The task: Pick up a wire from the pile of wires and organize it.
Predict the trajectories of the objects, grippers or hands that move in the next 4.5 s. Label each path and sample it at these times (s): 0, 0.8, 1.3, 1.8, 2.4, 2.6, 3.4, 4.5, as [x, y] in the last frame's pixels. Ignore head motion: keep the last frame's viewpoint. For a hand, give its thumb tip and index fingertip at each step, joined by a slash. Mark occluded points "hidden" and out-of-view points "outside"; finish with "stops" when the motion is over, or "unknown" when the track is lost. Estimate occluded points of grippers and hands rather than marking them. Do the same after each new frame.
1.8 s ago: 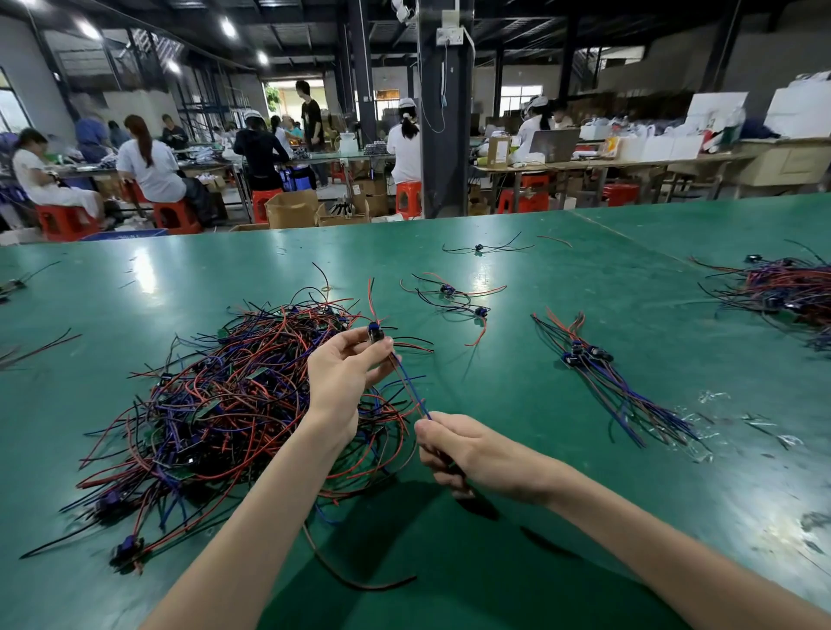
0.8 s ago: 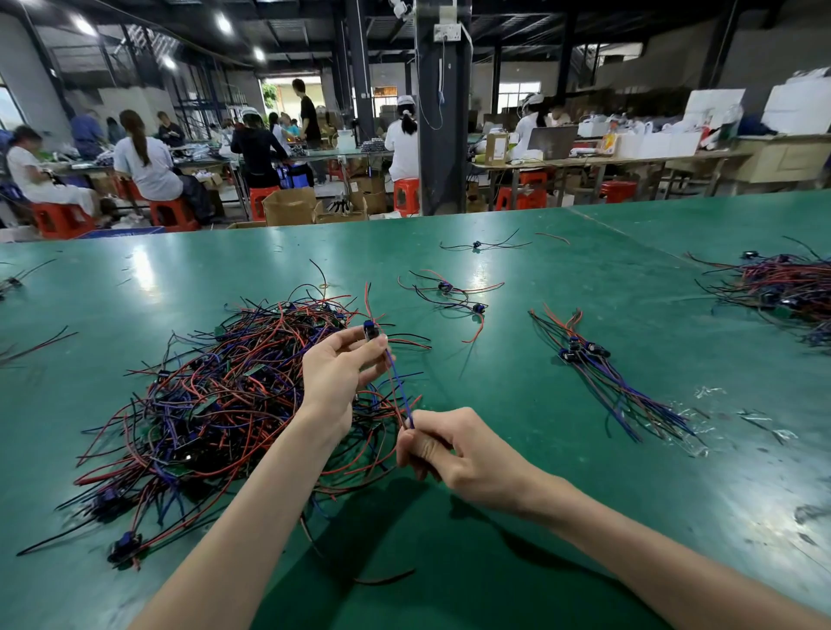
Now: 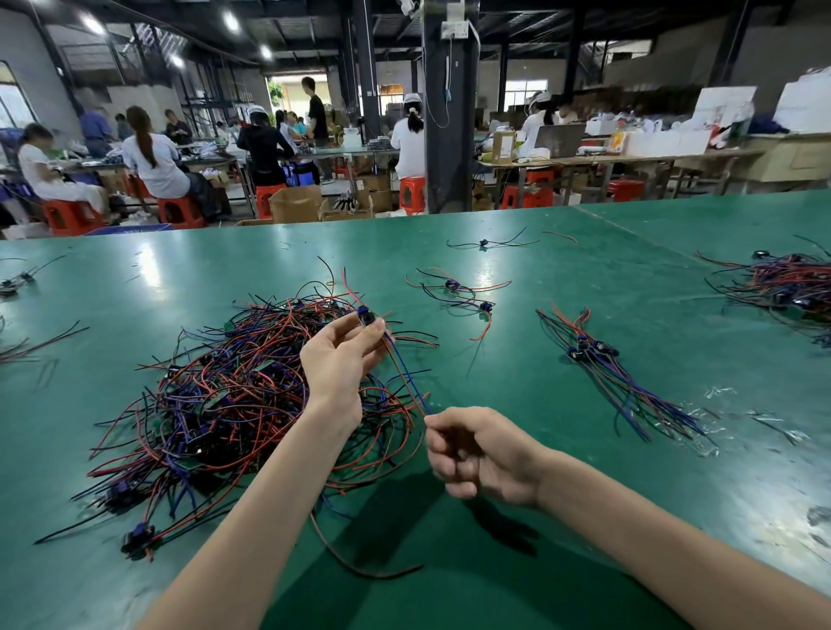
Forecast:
small black module with red, black and blue wires: [373, 323] [384, 325] [370, 324] [371, 323] [368, 325] [375, 325] [454, 354] [605, 352]
left hand: [382, 323]/[366, 317] [393, 328]/[379, 320] [379, 326]/[360, 321] [380, 325]/[362, 321] [377, 326]/[358, 320] [387, 328]/[367, 321] [455, 365]/[447, 345] [482, 422]/[504, 415]
right hand: [422, 424]/[440, 448] [446, 432]/[431, 454] [415, 424]/[422, 466] [422, 430]/[423, 465] [414, 423]/[424, 456] [403, 430]/[410, 477] [455, 368]/[451, 378] [624, 362]/[623, 356]

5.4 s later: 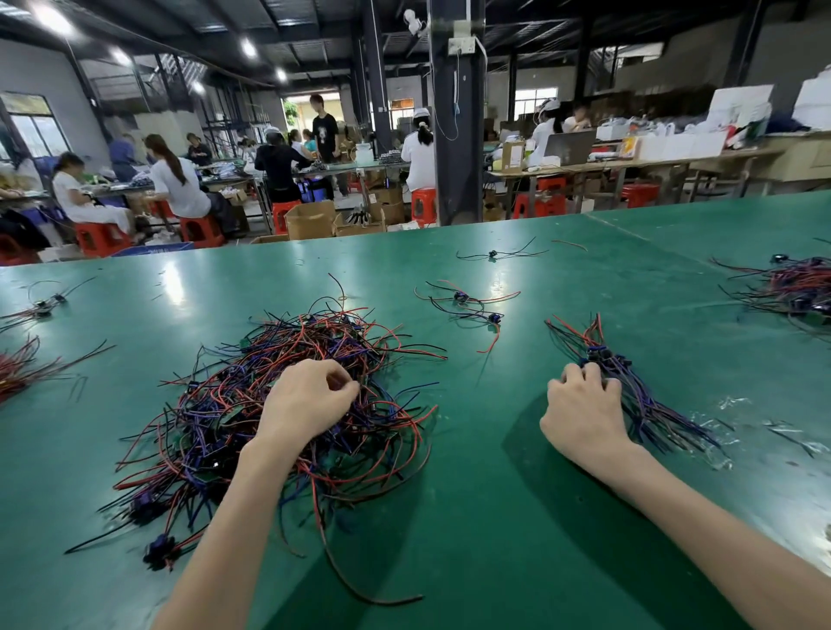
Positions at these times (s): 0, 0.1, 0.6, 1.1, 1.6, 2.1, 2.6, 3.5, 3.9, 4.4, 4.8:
small black module with red, black and blue wires: hidden hidden hidden hidden hidden hidden hidden [345, 370] [320, 330] [307, 338] [294, 323]
left hand: [357, 378]/[354, 383] [365, 391]/[356, 397] [338, 344]/[335, 345] [319, 369]/[320, 357] [319, 338]/[315, 356] [243, 305]/[255, 311] [266, 344]/[280, 321] [347, 365]/[344, 357] [321, 334]/[310, 317] [304, 337]/[310, 326] [283, 316]/[298, 311]
right hand: [557, 406]/[556, 395] [552, 407]/[548, 399] [535, 393]/[525, 390] [522, 398]/[513, 398] [517, 397]/[509, 399] stops

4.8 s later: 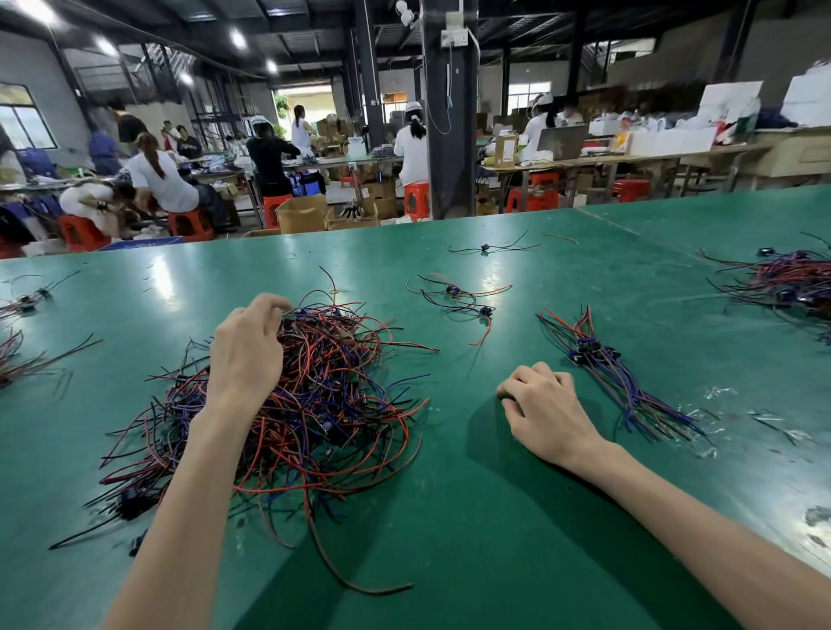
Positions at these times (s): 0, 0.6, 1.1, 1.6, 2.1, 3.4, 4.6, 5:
small black module with red, black and blue wires: [284, 316] [218, 284] [416, 363] [465, 406] [460, 423] [457, 430] stops
left hand: [273, 308]/[288, 303] [229, 276]/[212, 285] [425, 358]/[427, 375] [479, 403]/[478, 418] [467, 407]/[465, 422] [468, 416]/[472, 426] stops
right hand: [504, 391]/[495, 392] [505, 391]/[494, 391] [483, 389]/[479, 392] [469, 396]/[471, 400] [484, 379]/[487, 384] [513, 358]/[513, 359] [528, 353]/[520, 359] [534, 349]/[526, 359]

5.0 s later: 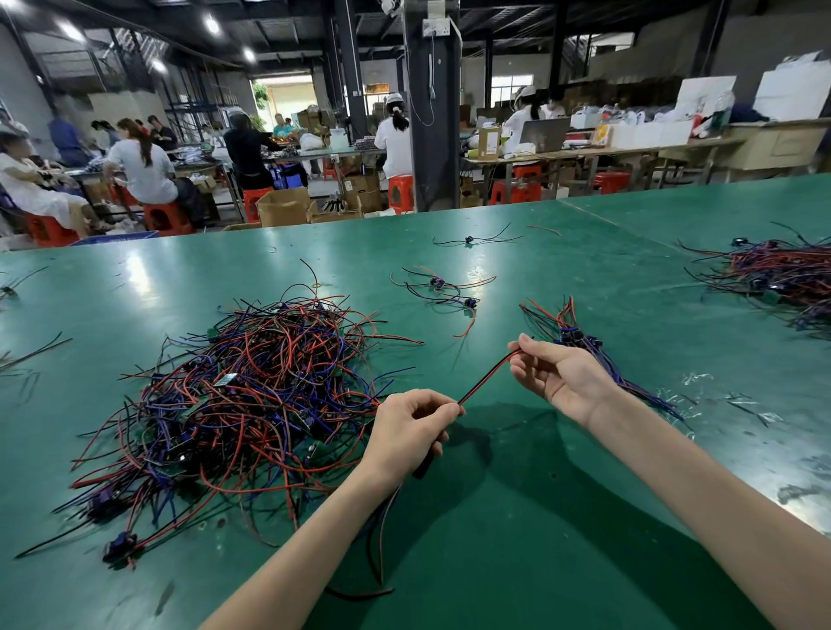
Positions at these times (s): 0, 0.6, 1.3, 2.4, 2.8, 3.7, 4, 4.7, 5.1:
right hand: [517, 339]/[509, 349] [527, 338]/[518, 343] [518, 341]/[518, 345] [515, 340]/[511, 347] [511, 340]/[505, 349] [509, 342]/[504, 351] [515, 344]/[525, 356] [518, 337]/[526, 345] [517, 341]/[524, 350]

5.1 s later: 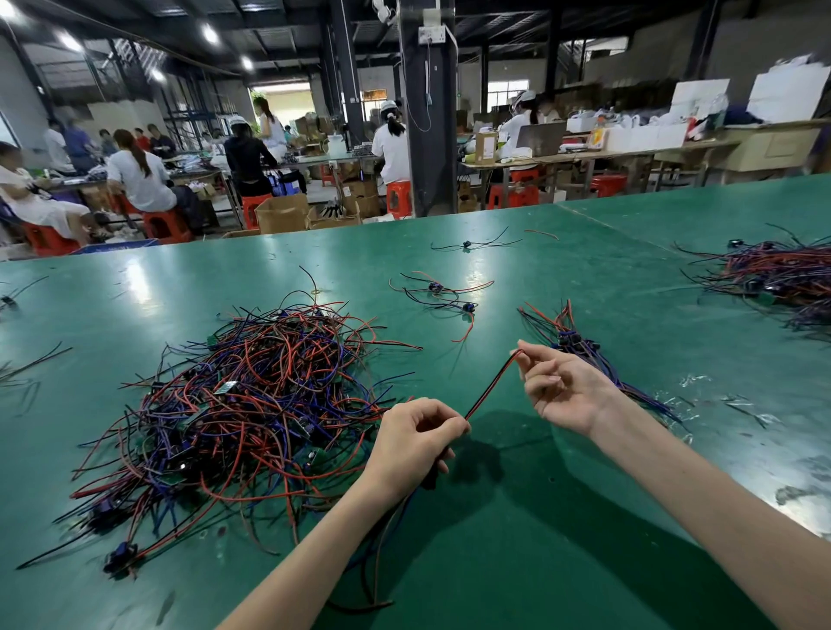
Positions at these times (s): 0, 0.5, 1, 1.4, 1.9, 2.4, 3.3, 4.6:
small black module with red, black and blue wires: [447, 436] [448, 439] [448, 442] [450, 443] [449, 445] [448, 446] [451, 443] [430, 405]
left hand: [461, 422]/[462, 434] [463, 425]/[463, 439] [468, 426]/[470, 439] [474, 430]/[472, 441] [469, 430]/[468, 442] [468, 432]/[465, 444] [466, 430]/[467, 444] [444, 383]/[446, 384]
right hand: [515, 345]/[522, 354] [517, 345]/[524, 352] [511, 347]/[527, 359] [521, 341]/[534, 353] [517, 336]/[529, 352] [512, 342]/[528, 356] [522, 337]/[536, 350] [430, 422]/[428, 428]

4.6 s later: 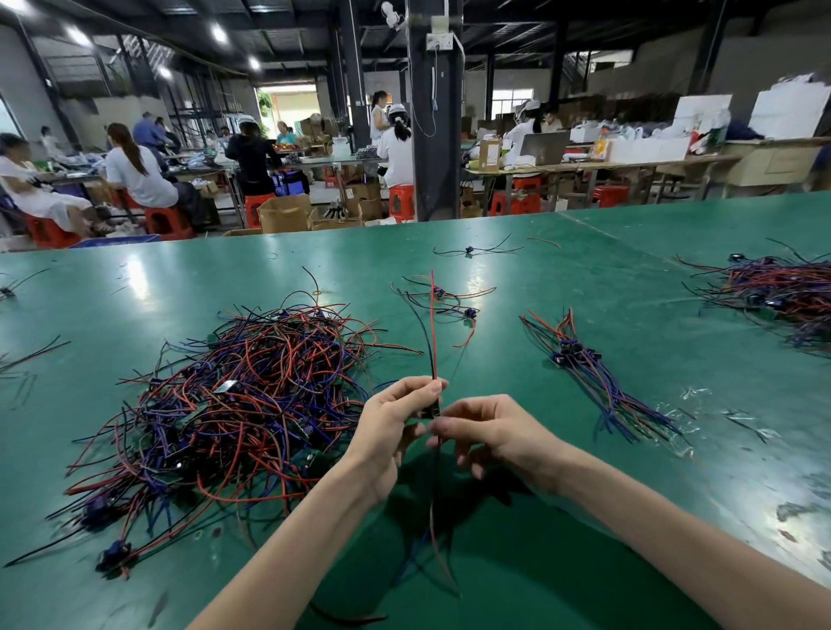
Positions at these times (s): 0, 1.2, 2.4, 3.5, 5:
small black module with red, black and blue wires: [431, 409] [410, 374] [367, 353] [358, 348] [368, 366]
left hand: [446, 388]/[448, 389] [429, 389]/[422, 378] [384, 360]/[376, 354] [376, 356]/[371, 351] [381, 376]/[377, 368]
right hand: [431, 426]/[428, 433] [426, 442]/[437, 448] [424, 463]/[428, 459] [439, 439]/[435, 441] [429, 448]/[414, 450]

